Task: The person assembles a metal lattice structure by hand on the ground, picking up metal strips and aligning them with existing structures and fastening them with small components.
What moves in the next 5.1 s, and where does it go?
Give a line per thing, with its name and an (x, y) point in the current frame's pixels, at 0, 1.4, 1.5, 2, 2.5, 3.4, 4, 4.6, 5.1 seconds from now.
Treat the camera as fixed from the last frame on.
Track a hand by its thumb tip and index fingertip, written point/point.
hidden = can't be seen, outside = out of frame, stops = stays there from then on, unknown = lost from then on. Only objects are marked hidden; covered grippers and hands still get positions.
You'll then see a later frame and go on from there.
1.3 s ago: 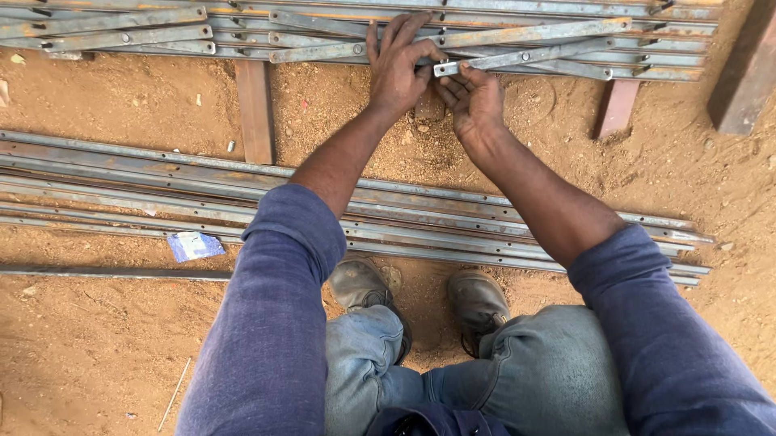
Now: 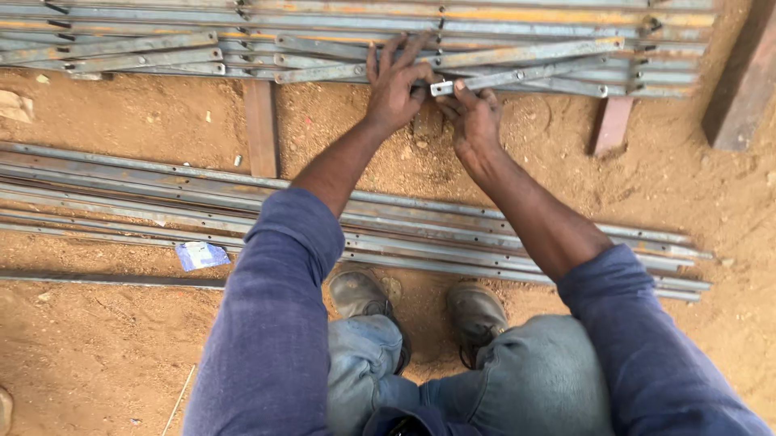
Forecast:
riveted scissor linkage of flat metal strips: (467, 63) (471, 68) (469, 68) (471, 69) (482, 64) (477, 76) (479, 77) stops
left hand: (420, 88)/(429, 89) (438, 107)/(428, 87) (438, 105)/(431, 84) (442, 99)/(434, 58) (358, 77)/(367, 18) (402, 88)/(420, 55) (432, 75)/(432, 61) (433, 72)/(443, 62) (323, 65)/(333, 22)

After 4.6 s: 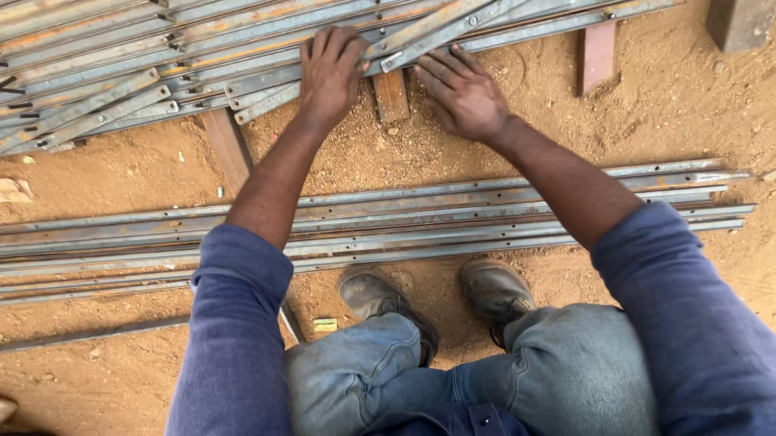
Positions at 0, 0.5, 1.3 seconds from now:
left hand: (364, 55)/(367, 39) (266, 110)/(250, 69) (267, 101)/(246, 61)
right hand: (427, 96)/(419, 60) (548, 48)/outside (560, 32)/outside

